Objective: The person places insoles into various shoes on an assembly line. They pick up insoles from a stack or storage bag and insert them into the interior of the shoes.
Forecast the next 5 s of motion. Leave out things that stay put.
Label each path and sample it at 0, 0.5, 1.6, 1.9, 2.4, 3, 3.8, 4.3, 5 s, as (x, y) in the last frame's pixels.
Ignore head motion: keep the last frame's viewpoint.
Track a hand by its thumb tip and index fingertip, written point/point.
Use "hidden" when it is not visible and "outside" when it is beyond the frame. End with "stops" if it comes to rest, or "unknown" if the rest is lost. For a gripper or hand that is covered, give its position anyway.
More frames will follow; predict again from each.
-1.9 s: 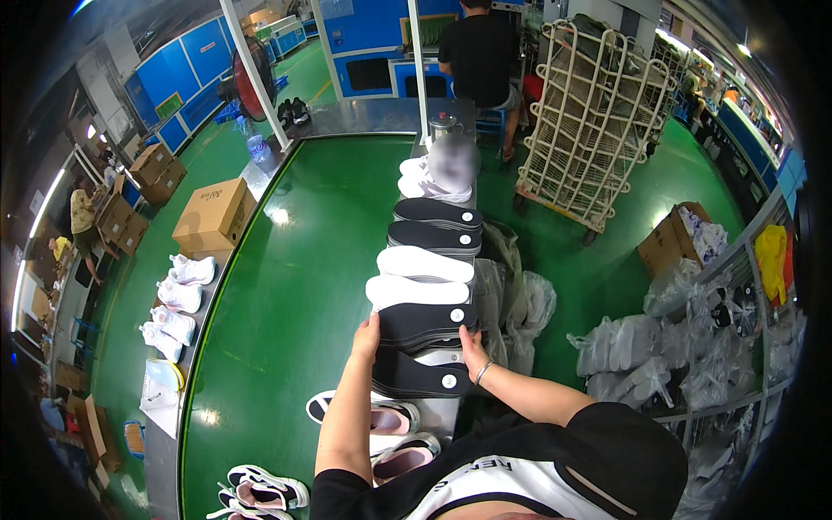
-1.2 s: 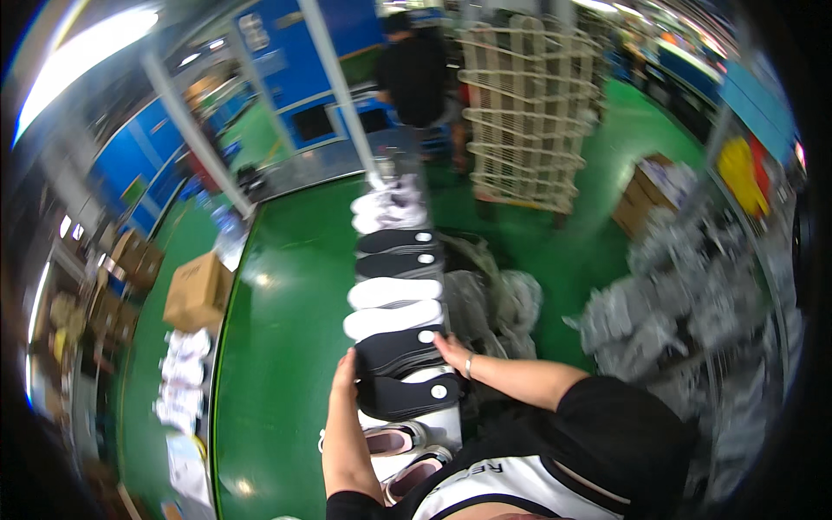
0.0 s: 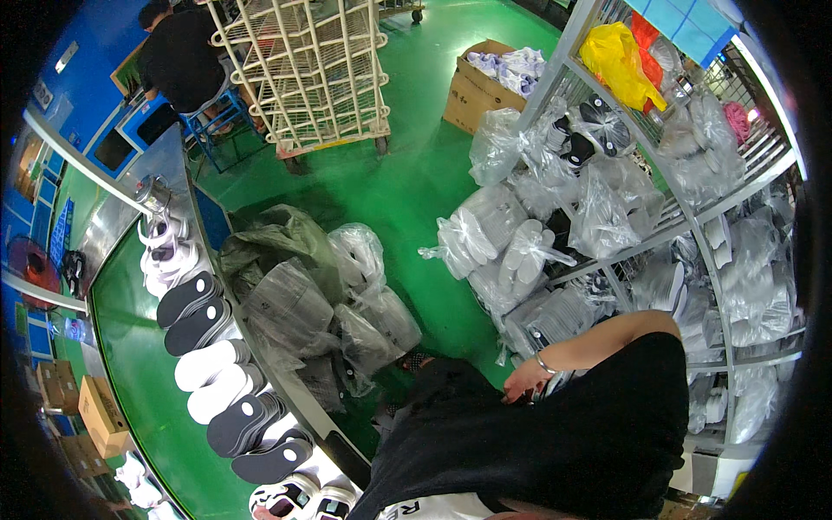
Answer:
black, white and pink sneaker: (333, 506) (333, 506) (333, 506) (333, 506) (333, 506) (326, 509) outside outside outside
left hand: (332, 458)/(325, 460) (331, 446)/(324, 451) (481, 490)/(479, 487) outside/(478, 511) outside (342, 498)/(338, 513) (294, 517)/(296, 519) (295, 514)/(291, 514) (321, 514)/outside
right hand: (505, 403)/(506, 405) (433, 403)/(439, 402) (432, 403)/(429, 407) (394, 451)/(400, 447) (376, 499)/(380, 491) (274, 458)/(261, 451) (293, 496)/(288, 491) (323, 505)/(312, 500) (331, 498)/(328, 492)

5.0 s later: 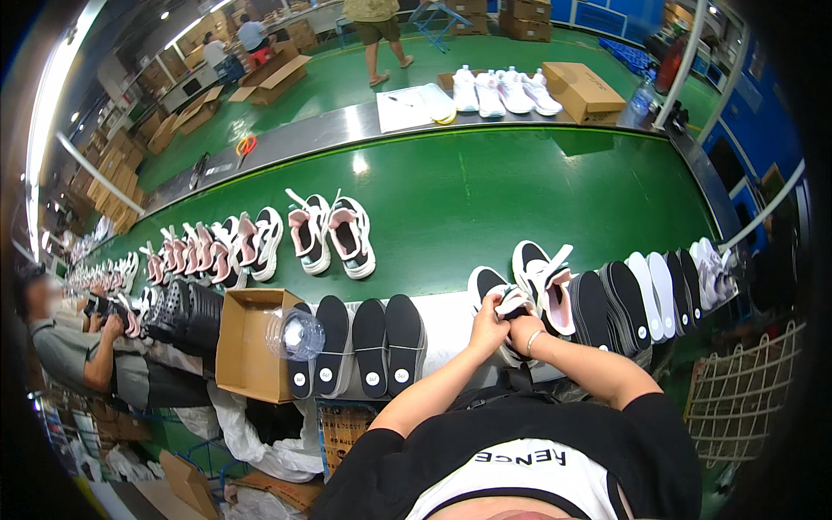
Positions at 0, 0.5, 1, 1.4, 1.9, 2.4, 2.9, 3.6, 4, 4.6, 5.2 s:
black, white and pink sneaker: (495, 302) (492, 305) (505, 313) (512, 315) (504, 315) stops
black, white and pink sneaker: (545, 286) (545, 286) (545, 286) (545, 286) (545, 286) (546, 311) (536, 316) (528, 310) (518, 302) (517, 308) (529, 317)
black insole: hidden hidden hidden hidden (622, 293) (620, 298) (565, 343) (544, 319) (531, 315) (526, 322) (536, 333)
left hand: (504, 320)/(499, 296) (500, 323)/(498, 299) (500, 315)/(498, 296) (496, 295)/(498, 297) (532, 293)/(524, 252) (548, 293)/(535, 281) (542, 297)/(531, 292) (533, 298)/(523, 294) (526, 299)/(520, 296) (519, 296)/(511, 293) (519, 309)/(508, 295)
right hand: (508, 337)/(510, 334) (515, 347)/(500, 326) (517, 366)/(514, 361) (511, 367)/(509, 356) (621, 314)/(635, 300) (619, 320)/(632, 310) (561, 344)/(566, 348) (546, 337)/(546, 337) (516, 326)/(520, 317) (538, 360)/(520, 339) (542, 360)/(540, 353)

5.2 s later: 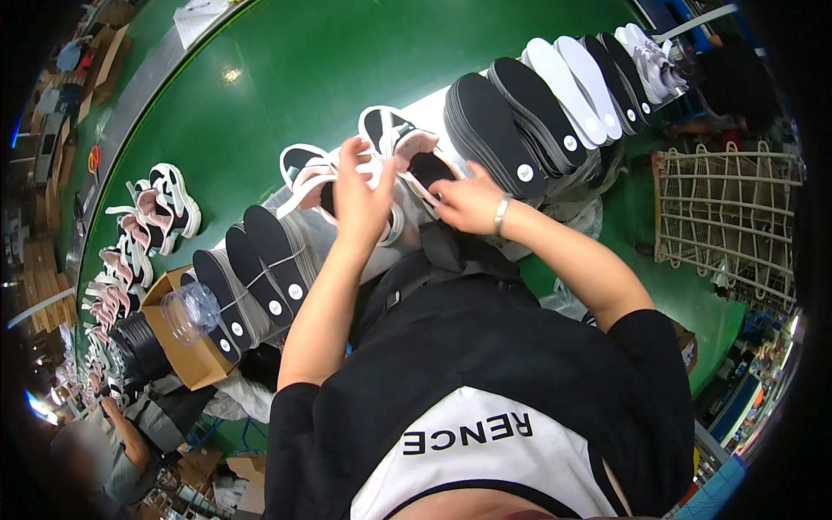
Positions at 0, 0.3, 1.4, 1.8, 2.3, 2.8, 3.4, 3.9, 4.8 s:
stack of black insoles: (493, 134) (493, 134) (493, 134) (503, 139) (506, 137) (511, 136) (518, 129) stops
black, white and pink sneaker: (325, 188) (325, 188) (269, 79) (252, 102) stops
black, white and pink sneaker: (413, 156) (420, 165) (322, 63) (307, 60) stops
black insole: (430, 172) (435, 181) (322, 56) (315, 60) stops
pair of white sneakers: (650, 62) (650, 62) (650, 62) (650, 62) (650, 62) (650, 62) (651, 53) (654, 79) (397, 42)
left hand: (382, 158)/(361, 145) (351, 207)/(338, 200) (349, 70)/(325, 57) (465, 96)/(450, 90) (472, 78)/(445, 76) (460, 67)/(464, 80) (432, 187)/(386, 153) (464, 179)/(423, 143) (489, 160)/(386, 126)
right hand: (450, 204)/(445, 195) (478, 189)/(475, 178) (545, 197)/(543, 196) (526, 173)/(532, 175) (572, 156)/(565, 164) (604, 136)/(593, 142) (656, 83)/(667, 81) (680, 95)/(681, 94) (470, 69)/(458, 58)

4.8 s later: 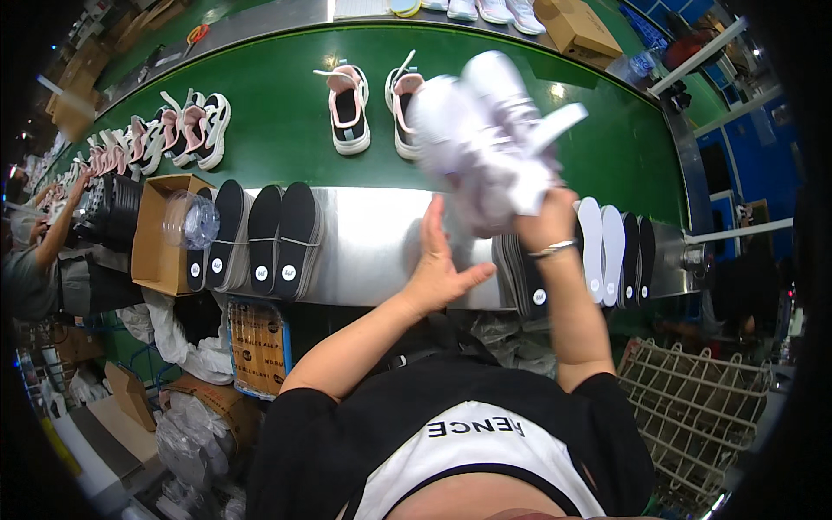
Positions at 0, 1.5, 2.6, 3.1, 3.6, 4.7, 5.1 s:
pair of white sneakers: (484, 140) (402, 247) (366, 274) stops
bundle of white insoles: hidden hidden hidden outside outside (169, 500) (170, 508)
left hand: (491, 273)/(433, 200) (387, 210)/(389, 208) (196, 277)/(169, 267) (292, 405)/(281, 403) (294, 424)/(287, 424) (205, 505)/(211, 498) (207, 513)/(209, 506)
right hand: (521, 196)/(519, 182) (390, 240)/(387, 236) unknown

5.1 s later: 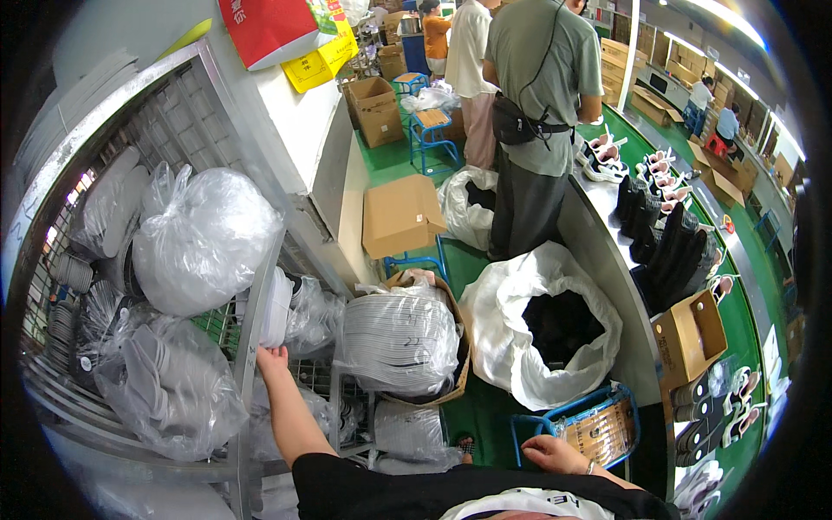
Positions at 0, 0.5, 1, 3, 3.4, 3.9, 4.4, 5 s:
bundle of white insoles: (273, 308) (578, 447) (614, 445) (508, 416) (472, 400) (279, 306) (275, 291) (275, 296)
white insole: hidden hidden hidden (553, 452) (528, 435) (554, 444) (542, 448) (546, 451)
left hand: (252, 339)/(261, 339) (467, 445)/(466, 414) (568, 423)/(541, 380) (518, 411)/(499, 373) (469, 436)/(448, 392) (278, 318)/(280, 318) (254, 312)/(262, 315) (237, 309)/(246, 307)
right hand: (527, 452)/(526, 449) (567, 386)/(556, 358) (595, 397)/(616, 368) (536, 430)/(515, 402) (504, 392)/(488, 394) (538, 402)/(524, 408) (522, 416)/(512, 422) (526, 421)/(518, 425)

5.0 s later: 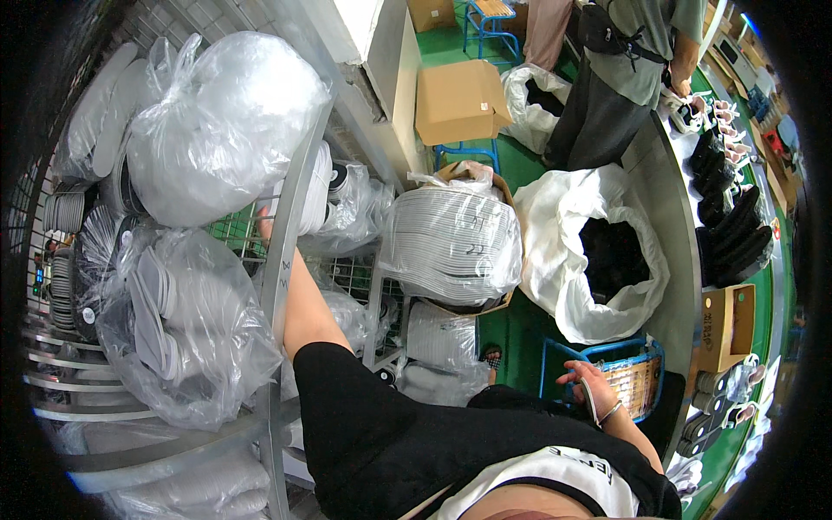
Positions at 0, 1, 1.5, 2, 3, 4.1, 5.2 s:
bundle of white insoles: (269, 208) (514, 349) (546, 359) (543, 368) (557, 334) (288, 282) (266, 198)
white insole: (589, 402) (577, 372) (635, 364) (596, 399) (608, 391) (588, 370) (589, 386)
white insole: hidden hidden hidden (567, 357) (583, 391) (569, 376) (565, 372)
left hand: (268, 204)/(277, 201) (494, 409)/(482, 363) (532, 365)/(528, 335) (522, 345)/(549, 340) (555, 340)/(536, 294) (285, 302)/(296, 288) (251, 236)/(263, 236)
right hand: (579, 365)/(568, 365) (551, 330)/(545, 292) (570, 349)/(581, 312) (576, 363)/(566, 355) (581, 353)/(557, 357) (574, 319)/(547, 328) (578, 344)/(570, 356)

